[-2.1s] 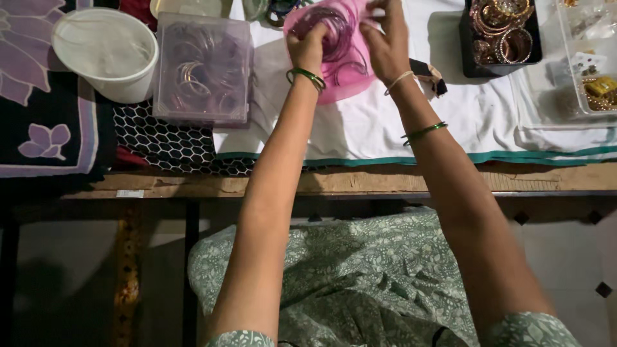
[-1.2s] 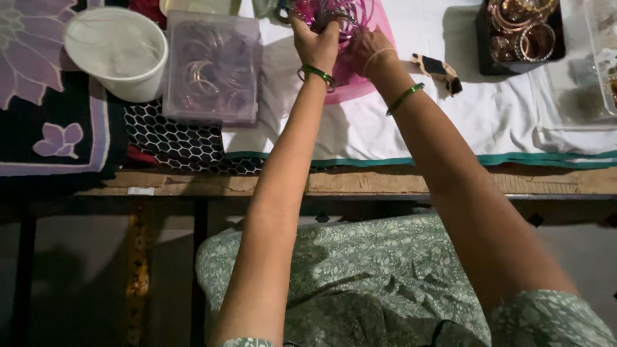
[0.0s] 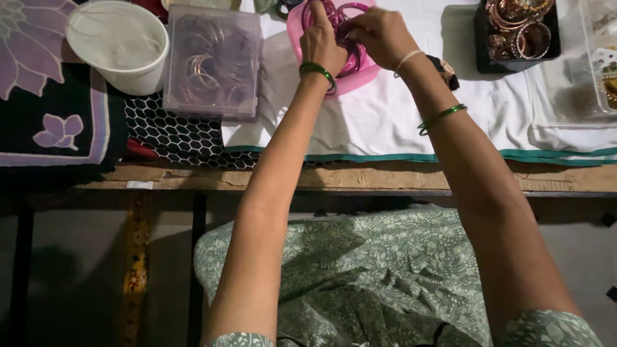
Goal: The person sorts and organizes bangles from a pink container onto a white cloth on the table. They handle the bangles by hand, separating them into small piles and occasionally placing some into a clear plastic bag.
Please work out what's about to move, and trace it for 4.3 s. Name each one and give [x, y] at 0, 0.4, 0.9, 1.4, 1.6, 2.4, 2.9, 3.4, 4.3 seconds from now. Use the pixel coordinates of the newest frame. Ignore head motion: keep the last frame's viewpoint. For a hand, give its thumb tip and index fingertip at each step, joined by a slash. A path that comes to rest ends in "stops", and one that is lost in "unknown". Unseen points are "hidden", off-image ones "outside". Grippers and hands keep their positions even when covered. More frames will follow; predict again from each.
large bunch of pink and dark bangles: [335, 34] [336, 38] [336, 43] [341, 54] [344, 58] [333, 60] stops
small stack of magenta bangles: hidden hidden hidden hidden hidden hidden [327, 45] [342, 19] [405, 34]
left hand: [344, 39]/outside [339, 45]/[336, 18] [334, 41]/[337, 17] [329, 53]/[333, 33] [336, 71]/[334, 37] [296, 95]/[292, 70] [305, 101]/[300, 72] stops
right hand: [353, 36]/[348, 27] [357, 33]/[357, 28] [354, 29]/[354, 28] [351, 54]/[359, 57] [352, 58]/[357, 58] [348, 47]/[351, 38] [334, 56]/[337, 48] [345, 31]/[348, 25] [399, 50]/[400, 49]

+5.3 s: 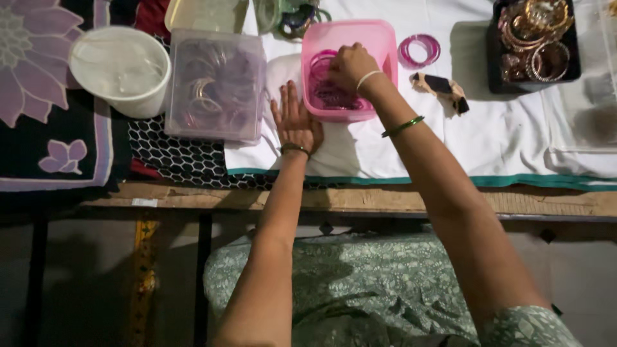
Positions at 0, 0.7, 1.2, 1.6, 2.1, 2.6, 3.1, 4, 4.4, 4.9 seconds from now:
cardboard scrap with black tape: [441, 91] [441, 91] [441, 91] [441, 91] [441, 91] [441, 91] [430, 84] [546, 120] stops
few thin pink bangles: [337, 67] [435, 22] [426, 47] [434, 52] stops
few thin pink bangles: hidden hidden hidden hidden [353, 69] [417, 22] [449, 48] stops
right hand: [326, 75]/[334, 70] [427, 37]/[431, 37] [420, 51]/[423, 43] [363, 68]/[366, 65] [358, 77]/[363, 78] [409, 36]/[411, 33] [429, 83]/[438, 69] [551, 128]/[545, 123] [506, 97]/[514, 82] [327, 89]/[340, 79]

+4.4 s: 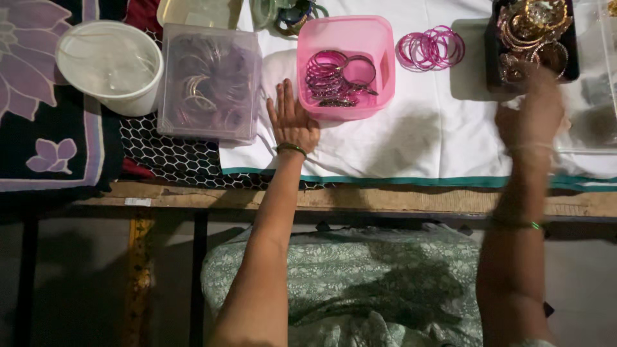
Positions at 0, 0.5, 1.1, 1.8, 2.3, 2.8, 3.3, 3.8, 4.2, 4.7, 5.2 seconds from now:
stack of glittery magenta bangles: hidden [322, 66] [362, 18] [446, 37] stops
stack of dark bangles: hidden hidden hidden hidden hidden [322, 74] [342, 30] [465, 27] [460, 33] [460, 60] [460, 60]
bunch of dark patterned bangles: hidden hidden hidden hidden hidden hidden [347, 96] [347, 96] [347, 96] [337, 99] [333, 99]
right hand: [506, 94]/[514, 79] [322, 84]/[336, 74] [375, 39]/[377, 31] [446, 54]/[443, 46] [322, 83]/[331, 75] [323, 99]/[334, 91] [349, 51]/[352, 44] [463, 48]/[461, 41] [453, 55]/[456, 42] [351, 103]/[336, 102] [327, 110]/[343, 104]

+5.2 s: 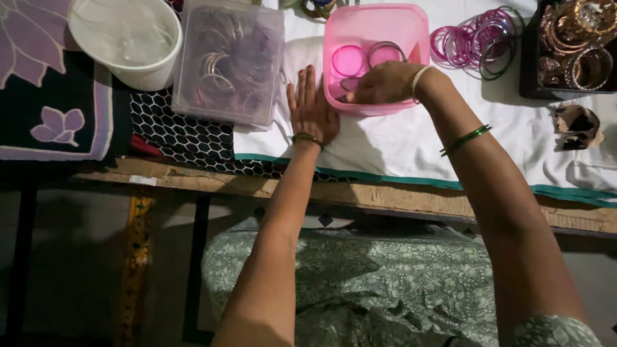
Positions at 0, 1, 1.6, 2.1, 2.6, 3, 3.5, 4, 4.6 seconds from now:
bunch of dark patterned bangles: [354, 91] [388, 48] [492, 38] [490, 53] [488, 73] stops
few purple bangles: hidden [391, 91] [391, 91] [391, 91] [373, 94] [382, 77] [384, 84] [391, 51] [498, 32]
left hand: [332, 108]/[321, 71] [332, 107]/[324, 70] [331, 111]/[322, 73] [328, 110]/[322, 73] [330, 107]/[322, 74] [330, 109]/[322, 74] [331, 105]/[323, 74] [355, 122]/[325, 77] [348, 118]/[327, 79]
right hand: [350, 101]/[364, 97] [403, 51]/[396, 30] [480, 68]/[480, 54] [432, 56]/[439, 40] [355, 109]/[362, 108] [377, 64]/[385, 65] [363, 113]/[378, 98] [393, 44]/[403, 49] [491, 46]/[500, 48]

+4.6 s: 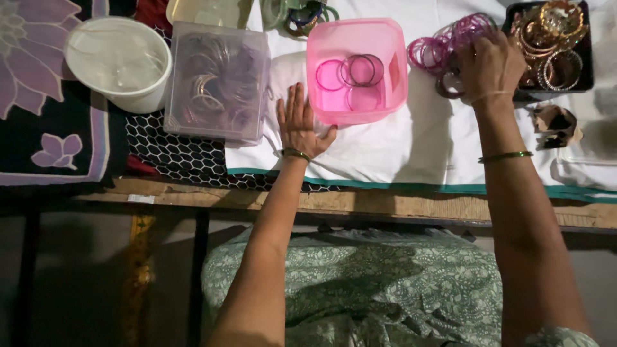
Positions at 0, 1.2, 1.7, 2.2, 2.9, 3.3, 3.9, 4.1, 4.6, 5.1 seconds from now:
thin bright pink bangles: [332, 75] [358, 69] [471, 35] [459, 31] [459, 31] [459, 31] [459, 31] [459, 31] [459, 31] hidden
thin dark bangles: [362, 70] [362, 70] [362, 70] [359, 71] [367, 52] [503, 47] [478, 53] [478, 53] [478, 53] hidden
single pink bangle: hidden hidden hidden hidden hidden hidden [366, 49] [328, 60] [328, 71] [330, 73]
right hand: [465, 51]/[474, 52] [357, 60]/[353, 55] [476, 52]/[475, 53] [362, 74]/[364, 79] [389, 36]/[380, 33] [512, 46]/[511, 40] [370, 47]/[366, 41] [331, 76]/[336, 74] [338, 80]/[337, 80] [442, 41]/[445, 33]

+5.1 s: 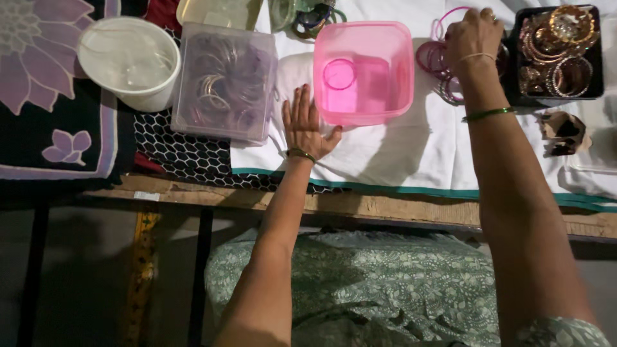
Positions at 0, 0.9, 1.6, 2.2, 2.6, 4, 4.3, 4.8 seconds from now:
single pink bangle: [455, 23] [447, 18] [341, 73] stops
few dark purple bangles: hidden hidden hidden [470, 91] [470, 89] [388, 40] [350, 50] [350, 65]
left hand: [338, 125]/[316, 94] [339, 126]/[318, 95] [339, 127]/[315, 89] [333, 122]/[311, 94] [343, 144]/[311, 84] [309, 165]/[305, 93] stops
right hand: [452, 45]/[455, 37] [456, 32]/[457, 24] [349, 71]/[348, 66] [458, 90]/[476, 98] [465, 87]/[476, 94] [399, 37]/[400, 11] [344, 58]/[339, 55] [352, 57]/[353, 46]

